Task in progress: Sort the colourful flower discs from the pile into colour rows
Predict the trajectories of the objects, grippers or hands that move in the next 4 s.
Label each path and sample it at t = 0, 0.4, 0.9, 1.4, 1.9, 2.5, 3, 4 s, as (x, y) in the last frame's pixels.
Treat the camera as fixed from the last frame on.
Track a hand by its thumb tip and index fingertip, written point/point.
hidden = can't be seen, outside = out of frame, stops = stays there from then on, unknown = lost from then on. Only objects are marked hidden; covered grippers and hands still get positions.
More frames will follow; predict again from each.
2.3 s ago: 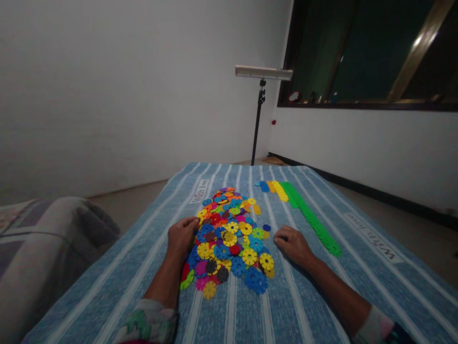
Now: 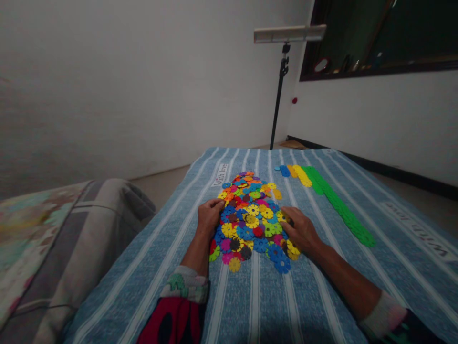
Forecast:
right hand: (283, 222)/(277, 210) (254, 220)/(250, 209) (247, 230)/(247, 228) (244, 200)/(244, 199) (253, 193)/(252, 190) (255, 210)/(255, 211) (233, 225)/(232, 221) (223, 212)/(223, 208)

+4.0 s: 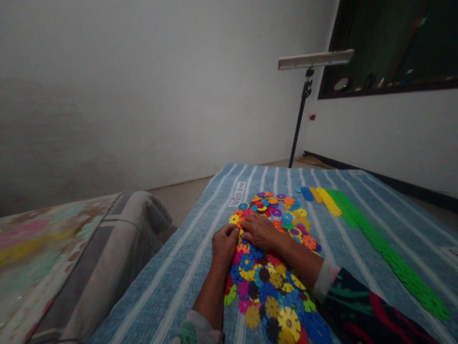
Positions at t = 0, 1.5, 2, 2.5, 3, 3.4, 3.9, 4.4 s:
green flower disc: hidden hidden hidden (261, 211) (259, 209) (267, 206) (398, 255) (433, 295)
right hand: (243, 236)/(242, 230) (270, 239)/(273, 246) (259, 233)/(256, 230) (264, 217)/(263, 216) (259, 212)/(261, 211) (269, 204)/(266, 207) (397, 255)/(406, 269) (423, 282)/(435, 297)

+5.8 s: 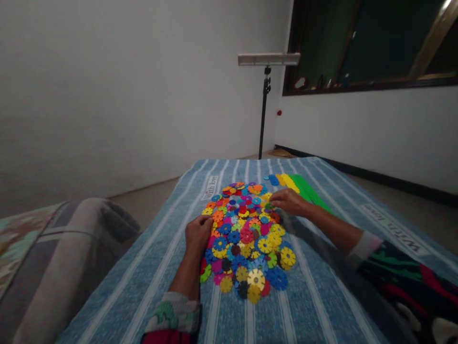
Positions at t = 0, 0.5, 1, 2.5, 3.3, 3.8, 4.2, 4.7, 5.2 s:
green flower disc: (269, 207) (354, 239) (350, 241) hidden hidden hidden hidden hidden hidden
green flower disc: hidden hidden hidden hidden (270, 214) (343, 228) (348, 235) hidden hidden
right hand: (272, 205)/(272, 210) (357, 238)/(364, 244) (357, 240)/(360, 245) (257, 215)/(260, 216) (272, 210)/(264, 202) (350, 229)/(341, 228) (356, 236)/(345, 234) (335, 240)/(331, 245) (268, 242)/(263, 230)

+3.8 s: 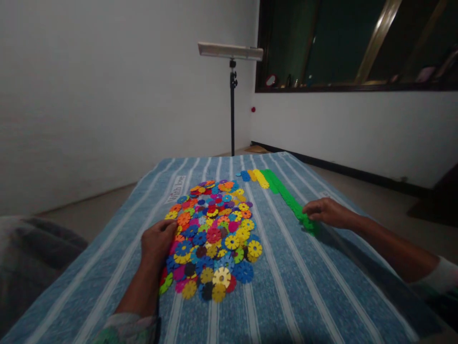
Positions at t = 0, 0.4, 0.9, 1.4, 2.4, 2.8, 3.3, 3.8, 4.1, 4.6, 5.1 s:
left hand: (175, 223)/(176, 224) (175, 223)/(175, 225) (174, 225)/(175, 226) (174, 229)/(177, 228) (192, 233)/(195, 237) (190, 229)/(190, 229) (188, 226)/(186, 225) (186, 224)/(186, 226) (185, 224)/(186, 228) (186, 224)/(186, 229) (180, 222)/(182, 227)
right hand: (309, 218)/(302, 218) (314, 224)/(306, 224) (296, 230)/(294, 235) (236, 242)/(232, 231) (236, 250)/(232, 234) (233, 247)/(228, 231) (228, 245)/(227, 231) (229, 242)/(227, 229) (231, 242)/(227, 230) (237, 239)/(232, 231) (239, 239)/(233, 230)

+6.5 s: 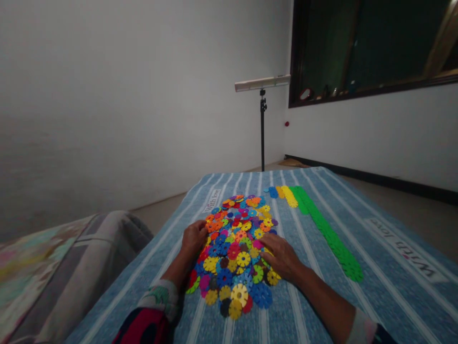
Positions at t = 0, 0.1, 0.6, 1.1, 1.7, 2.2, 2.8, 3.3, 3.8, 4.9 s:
yellow flower disc: hidden hidden hidden hidden hidden (240, 225) (265, 216) (291, 201) (292, 203) (291, 205)
right hand: (263, 254)/(257, 244) (262, 254)/(257, 243) (263, 255)/(258, 244) (266, 256)/(261, 245) (264, 243)/(261, 239) (247, 231)/(250, 235) (267, 211)/(266, 216) (298, 198)/(298, 204) (298, 199)/(298, 204) (272, 222)/(269, 224)

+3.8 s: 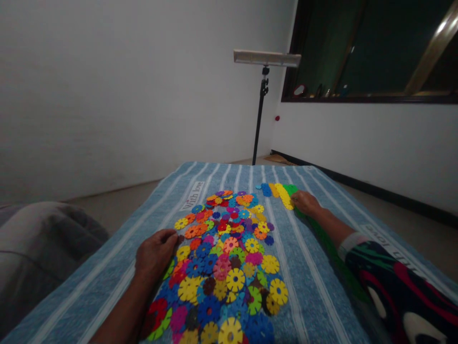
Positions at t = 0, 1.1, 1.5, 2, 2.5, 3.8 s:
yellow flower disc: hidden (256, 218) (288, 206) (290, 206) hidden hidden
right hand: (293, 200)/(292, 205) (267, 226)/(263, 229) (287, 202)/(286, 203) (290, 203)/(288, 204) (281, 208)/(277, 209) (273, 216)/(274, 216)

